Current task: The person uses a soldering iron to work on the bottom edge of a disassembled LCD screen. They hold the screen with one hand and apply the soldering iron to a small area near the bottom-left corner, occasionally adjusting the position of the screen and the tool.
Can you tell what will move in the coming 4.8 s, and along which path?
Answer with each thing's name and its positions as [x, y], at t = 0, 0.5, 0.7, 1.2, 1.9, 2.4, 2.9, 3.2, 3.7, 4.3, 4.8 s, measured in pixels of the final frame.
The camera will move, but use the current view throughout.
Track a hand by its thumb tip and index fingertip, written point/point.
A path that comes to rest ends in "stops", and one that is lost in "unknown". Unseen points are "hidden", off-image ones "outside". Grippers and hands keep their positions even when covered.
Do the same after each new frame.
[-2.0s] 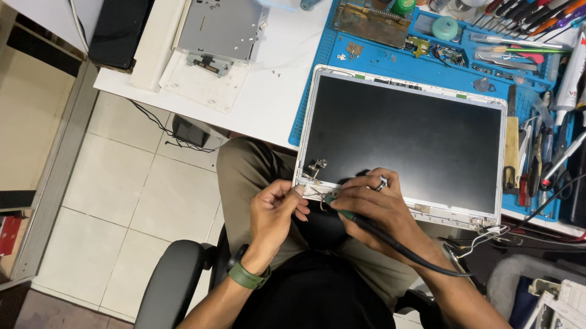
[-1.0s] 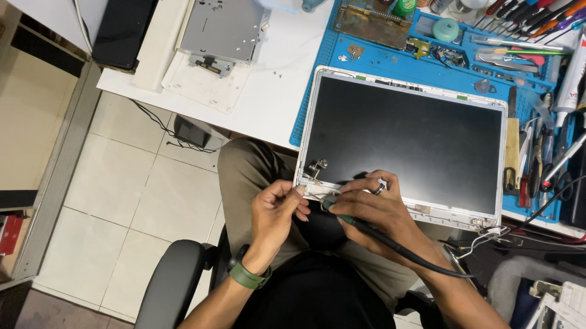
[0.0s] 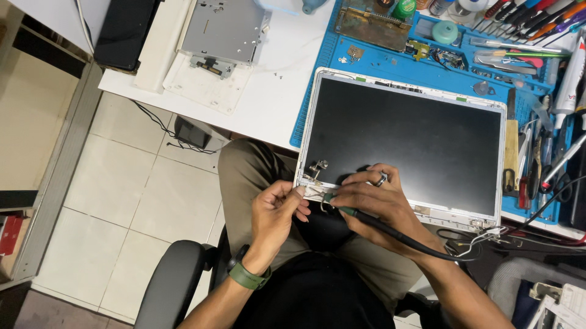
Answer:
green and black soldering iron: [361, 217] [357, 220] [356, 219] [357, 219] [344, 230] [348, 229] [345, 234] [345, 230] [339, 236] [326, 243] [324, 245]
right hand: [339, 209]/[329, 205] [336, 214]/[325, 210] [335, 211]/[326, 208] [335, 211]/[324, 208] [326, 216]/[322, 208] [330, 215]/[326, 209] [326, 223]/[323, 213] [323, 224]/[324, 208] [325, 218]/[320, 212] [316, 223]/[312, 214] [319, 225]/[314, 219]

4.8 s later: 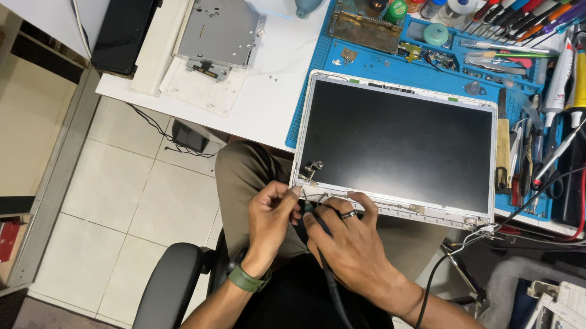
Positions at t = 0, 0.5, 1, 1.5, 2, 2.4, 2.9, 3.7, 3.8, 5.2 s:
green and black soldering iron: [320, 244] [328, 243] [346, 240] [347, 227] [341, 225] [339, 225] [349, 213] [348, 214] [348, 216] [337, 231]
white-framed laptop LCD screen: [397, 150] [397, 149] [397, 150] [391, 145] [388, 147] [383, 147] [380, 148] [379, 153] stops
left hand: [299, 189]/[296, 202] [298, 189]/[296, 200] [298, 189]/[293, 203] [295, 180]/[294, 185] [296, 186]/[295, 189] stops
right hand: [314, 224]/[310, 218] [321, 225]/[317, 220] [323, 229]/[323, 222] [331, 222]/[325, 221] [323, 220]/[318, 217] [323, 220]/[317, 219] [326, 212]/[327, 200] [326, 212]/[326, 201] [325, 214]/[325, 203] [326, 218]/[311, 221]

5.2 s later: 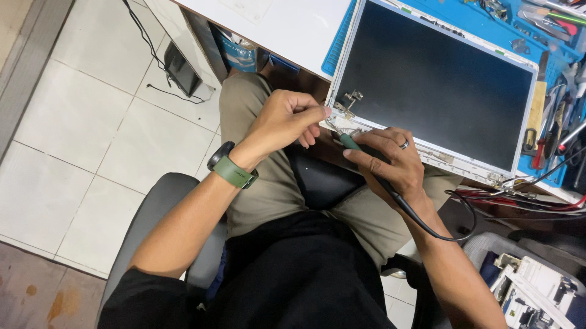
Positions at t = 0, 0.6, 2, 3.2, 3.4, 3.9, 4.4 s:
green and black soldering iron: [370, 167] [369, 168] [381, 155] [393, 141] [396, 140] [402, 140] [396, 142]
white-framed laptop LCD screen: [434, 87] [435, 87] [434, 84] [434, 82] [436, 81] [452, 92] [455, 98]
right hand: [358, 154]/[345, 153] [358, 155]/[345, 154] [364, 149]/[357, 147] [370, 141]/[370, 132] [374, 140]/[376, 127] [376, 137]/[378, 123] [370, 143]/[371, 127]

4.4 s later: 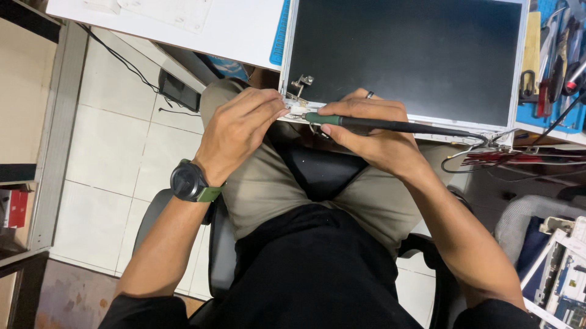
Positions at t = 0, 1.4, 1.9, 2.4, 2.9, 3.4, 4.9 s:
green and black soldering iron: [349, 122] [341, 133] [341, 132] [340, 131] [340, 129] [342, 130] [318, 154]
right hand: [324, 127]/[319, 111] [320, 129]/[315, 120] [320, 130]/[315, 121] [319, 130]/[315, 121] [322, 129]/[318, 117] [321, 129]/[316, 119] [303, 140]/[310, 133]

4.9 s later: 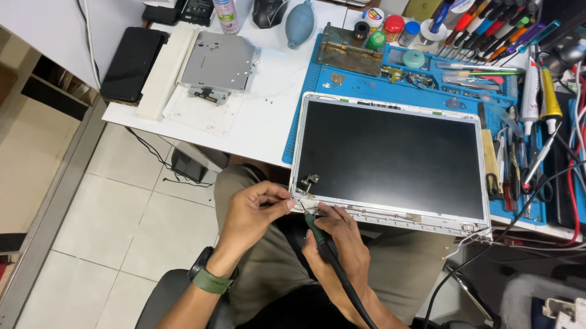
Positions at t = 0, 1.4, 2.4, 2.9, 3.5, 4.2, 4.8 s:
green and black soldering iron: [324, 246] [323, 247] [318, 250] [316, 251] [311, 252] [327, 246] [330, 242]
right hand: [311, 231]/[317, 227] [311, 235]/[315, 233] [308, 240]/[308, 237] [306, 239]/[306, 232] [305, 242]/[301, 235] [316, 237]/[313, 231] [319, 241]/[315, 228]

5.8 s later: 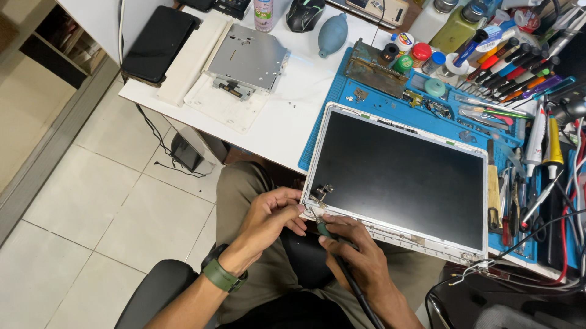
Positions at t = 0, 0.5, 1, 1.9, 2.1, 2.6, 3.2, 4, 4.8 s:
green and black soldering iron: [336, 253] [337, 255] [346, 255] [342, 255] [342, 255] [342, 255] [345, 251] [343, 254] [347, 246]
left hand: [303, 207]/[309, 198] [303, 208]/[310, 199] [299, 199]/[305, 215] [302, 206]/[305, 218] stops
right hand: [324, 245]/[324, 244] [325, 248]/[322, 244] [332, 245]/[325, 243] [330, 243]/[324, 245] [328, 242]/[323, 245] [328, 245]/[324, 244] [335, 244]/[326, 240] [331, 244]/[326, 243] [335, 243]/[334, 235]

